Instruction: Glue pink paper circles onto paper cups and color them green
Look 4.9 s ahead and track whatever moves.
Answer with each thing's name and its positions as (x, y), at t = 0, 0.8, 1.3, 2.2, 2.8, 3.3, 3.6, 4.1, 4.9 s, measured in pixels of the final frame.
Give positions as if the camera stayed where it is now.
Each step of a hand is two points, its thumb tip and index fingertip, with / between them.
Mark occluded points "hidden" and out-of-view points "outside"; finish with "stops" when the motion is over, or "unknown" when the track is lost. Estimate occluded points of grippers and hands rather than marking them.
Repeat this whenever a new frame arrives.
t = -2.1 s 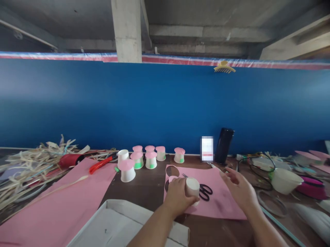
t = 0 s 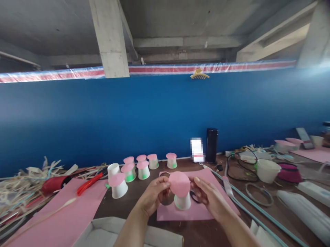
left hand: (170, 183)/(168, 185) (175, 185)/(172, 187) (174, 186)/(173, 190) (174, 187)/(173, 192) (175, 186)/(173, 191) (168, 188)/(174, 179) (171, 192)/(176, 180) (173, 191)/(178, 182) (174, 189)/(179, 178)
right hand: (195, 178)/(190, 182) (195, 177)/(197, 184) (193, 181)/(191, 178) (180, 191)/(179, 176) stops

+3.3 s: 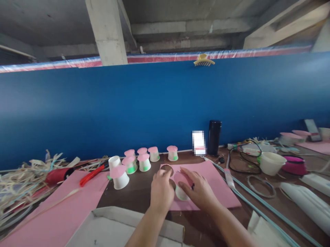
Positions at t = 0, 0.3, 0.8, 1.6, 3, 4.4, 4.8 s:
left hand: (169, 180)/(174, 171) (171, 184)/(177, 173) (173, 183)/(178, 174) (175, 181)/(179, 171) (173, 184)/(179, 172) (182, 181)/(173, 169) (182, 182)/(173, 169)
right hand: (181, 181)/(181, 169) (182, 182)/(181, 169) (181, 182)/(180, 169) (181, 182)/(181, 169) (188, 182)/(183, 171) (189, 178)/(185, 170) (190, 176)/(188, 169)

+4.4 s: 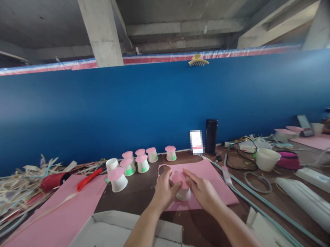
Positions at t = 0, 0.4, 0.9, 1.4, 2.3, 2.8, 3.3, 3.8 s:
left hand: (181, 181)/(171, 170) (181, 182)/(171, 169) (182, 182)/(172, 170) (183, 181)/(173, 170) (182, 181)/(178, 171) (180, 183)/(179, 171) (183, 182)/(179, 170) (176, 176)/(177, 169)
right hand: (188, 178)/(183, 170) (189, 175)/(186, 169) (187, 179)/(189, 168) (186, 179)/(190, 170) (181, 180)/(181, 171) (183, 182)/(182, 171) (192, 172)/(188, 164) (188, 175)/(184, 168)

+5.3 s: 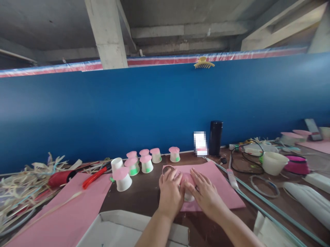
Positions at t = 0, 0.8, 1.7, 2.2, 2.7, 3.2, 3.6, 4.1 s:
left hand: (184, 180)/(184, 173) (186, 181)/(184, 173) (185, 181)/(184, 172) (176, 184)/(180, 167) (176, 186)/(183, 172) (177, 187)/(181, 171) (185, 192)/(185, 176) (179, 193)/(177, 169)
right hand: (189, 182)/(191, 169) (191, 181)/(191, 172) (192, 184)/(190, 172) (199, 193)/(194, 172) (202, 205)/(191, 176) (204, 202)/(195, 174) (204, 204)/(193, 176) (207, 196)/(197, 170)

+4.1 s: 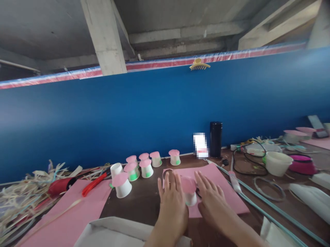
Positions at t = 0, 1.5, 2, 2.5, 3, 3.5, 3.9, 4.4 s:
white paper cup: (190, 198) (156, 177) (150, 179) (143, 181) stops
pink paper circle: (188, 185) (153, 169) (147, 171) (141, 174) stops
left hand: (179, 198)/(177, 173) (157, 180)/(143, 167) unknown
right hand: (208, 201)/(197, 174) (204, 184)/(202, 170) (201, 188)/(198, 175) (198, 189)/(194, 179) (197, 192)/(192, 182) (196, 196)/(191, 184) (195, 198)/(190, 186) (194, 199)/(190, 188)

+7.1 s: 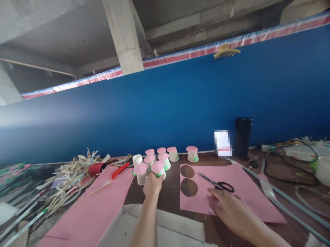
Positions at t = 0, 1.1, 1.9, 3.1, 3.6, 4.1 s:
white paper cup: hidden (160, 173) (158, 173) hidden (172, 143) (175, 143)
pink paper circle: hidden (158, 166) (156, 166) hidden (169, 137) (173, 137)

